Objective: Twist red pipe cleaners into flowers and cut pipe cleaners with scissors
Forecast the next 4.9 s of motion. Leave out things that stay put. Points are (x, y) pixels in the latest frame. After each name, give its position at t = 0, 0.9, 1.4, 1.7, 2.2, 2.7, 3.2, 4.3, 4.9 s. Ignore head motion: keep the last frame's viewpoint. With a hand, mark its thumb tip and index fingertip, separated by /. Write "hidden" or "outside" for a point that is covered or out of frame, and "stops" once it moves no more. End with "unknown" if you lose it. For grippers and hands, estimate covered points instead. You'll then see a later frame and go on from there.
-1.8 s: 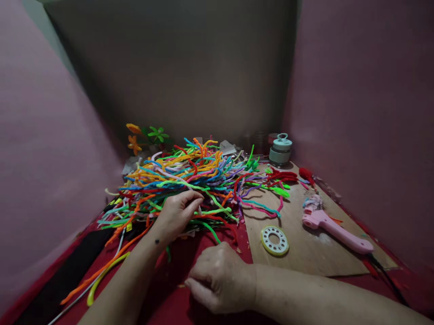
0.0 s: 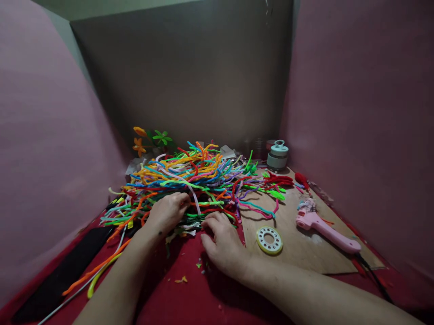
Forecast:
bright orange pipe cleaner: (205, 204) (209, 211) (202, 215) (202, 222) (197, 217) (193, 211) (191, 211) (191, 199) (187, 199)
left hand: (190, 203)/(190, 205) (193, 210)/(191, 217) (195, 218)/(196, 224) (202, 225)/(200, 230) (187, 214)/(184, 220) (183, 210)/(182, 215) (178, 210)/(177, 218) (181, 199)/(183, 200) (171, 193)/(174, 183)
right hand: (205, 234)/(200, 230) (204, 237)/(199, 241) (200, 227)/(197, 228) (206, 216)/(203, 220) (214, 213)/(210, 214) (215, 212)/(208, 215) (205, 219)/(201, 222) (208, 218)/(198, 207) (209, 197)/(204, 190)

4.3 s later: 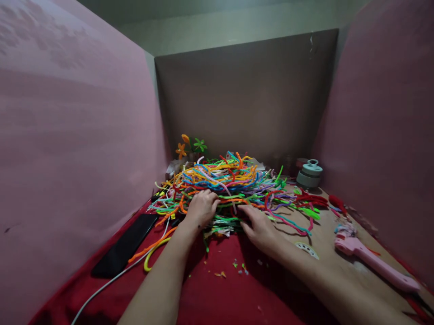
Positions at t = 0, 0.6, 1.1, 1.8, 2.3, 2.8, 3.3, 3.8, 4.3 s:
yellow-orange pipe cleaner: hidden hidden hidden (239, 168) (242, 169) (243, 170) (254, 169) (328, 110) (206, 173)
bright orange pipe cleaner: (228, 201) (218, 202) stops
left hand: (219, 200)/(218, 201) (211, 193)/(214, 185) (227, 186)/(229, 174) (235, 181)/(232, 168) (235, 185)/(232, 175) (235, 187)/(232, 176) (235, 188)/(231, 177) (234, 185)/(230, 176) (221, 173)/(229, 178)
right hand: (243, 221)/(235, 209) (250, 201)/(244, 194) (257, 172)/(254, 159) (245, 164)/(241, 163) (253, 165)/(250, 169) (258, 169)/(256, 173) (271, 163)/(269, 166) (326, 133)/(324, 135) (243, 204)/(235, 207)

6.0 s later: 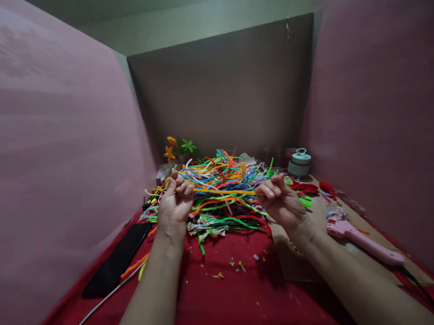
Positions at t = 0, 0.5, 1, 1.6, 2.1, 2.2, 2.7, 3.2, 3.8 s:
yellow-orange pipe cleaner: (222, 191) (223, 194) (229, 197) (229, 213) (248, 252) (249, 252) (238, 227) (239, 224) (236, 259)
left hand: (173, 179)/(175, 173) (170, 178)/(173, 174) (172, 176)/(185, 180) (174, 175)/(187, 176) (245, 198)/(250, 196) (245, 197)/(249, 198) (228, 188)/(229, 190) (228, 189)/(224, 195) (226, 190)/(224, 187)
right hand: (278, 172)/(280, 181) (275, 173)/(278, 184) (277, 171)/(279, 179) (271, 174)/(262, 172) (248, 200)/(242, 183) (247, 201)/(241, 185) (243, 203)/(239, 208) (244, 209)/(241, 209) (243, 215)/(243, 209)

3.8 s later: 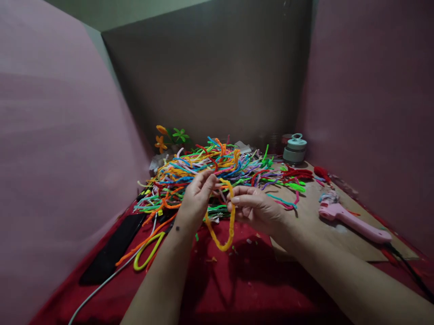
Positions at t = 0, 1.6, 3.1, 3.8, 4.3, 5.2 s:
yellow-orange pipe cleaner: (225, 246) (213, 220) (203, 230) (201, 233) (201, 234) (205, 241)
red and yellow scissors: (161, 238) (207, 248) (212, 240) (211, 242) (210, 244) (211, 256)
left hand: (215, 178)/(214, 175) (204, 264)/(211, 238) (195, 260)/(201, 246) (194, 263)/(201, 245) (193, 262)/(201, 247) (201, 272)/(216, 249)
right hand: (233, 203)/(233, 196) (233, 197)/(230, 197) (229, 209)/(230, 205) (228, 215)/(228, 212) (230, 216)/(235, 213) (232, 223)/(240, 219)

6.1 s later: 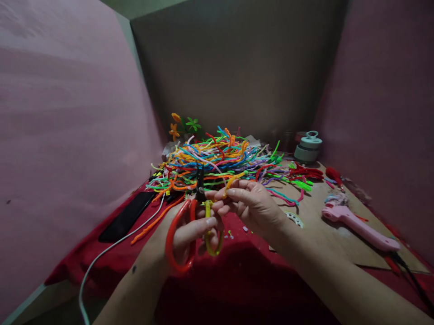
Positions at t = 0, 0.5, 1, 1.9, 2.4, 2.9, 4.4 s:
yellow-orange pipe cleaner: (224, 192) (205, 188) (206, 193) (205, 196) (207, 198) (206, 200) (221, 185)
red and yellow scissors: (200, 204) (208, 223) (211, 218) (211, 220) (213, 221) (213, 223) hidden
left hand: (217, 220)/(222, 228) (195, 240)/(205, 210) (194, 231)/(201, 207) (195, 232)/(201, 211) (195, 235)/(205, 212) (196, 239)/(206, 212) unknown
right hand: (226, 192)/(226, 193) (228, 188)/(230, 186) (229, 190)/(232, 189) (227, 195)/(228, 194) (228, 193)/(227, 194) (226, 194)/(225, 193) (254, 169)/(261, 168)

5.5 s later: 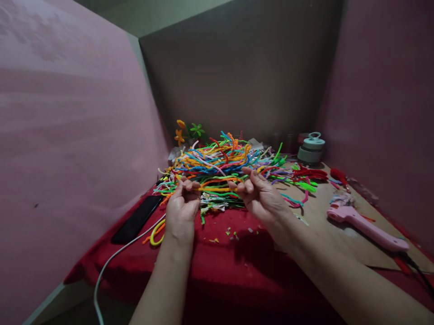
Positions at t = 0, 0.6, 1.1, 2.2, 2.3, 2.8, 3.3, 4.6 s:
yellow-orange pipe cleaner: (217, 190) (222, 194) (221, 200) (226, 219) (232, 228) (245, 228) (224, 173) (222, 194)
left hand: (182, 182)/(183, 181) (174, 189)/(173, 190) (169, 188)/(171, 187) (194, 187)/(195, 186) (206, 185)/(207, 184) (249, 175)/(251, 177) (211, 146)/(212, 154) (209, 156)/(214, 164)
right hand: (250, 170)/(245, 170) (261, 166)/(259, 164) (261, 163)/(255, 164) (260, 164)/(250, 164) (261, 163)/(246, 166) (251, 170)/(238, 175) (236, 185)/(233, 186) (227, 199)/(221, 206)

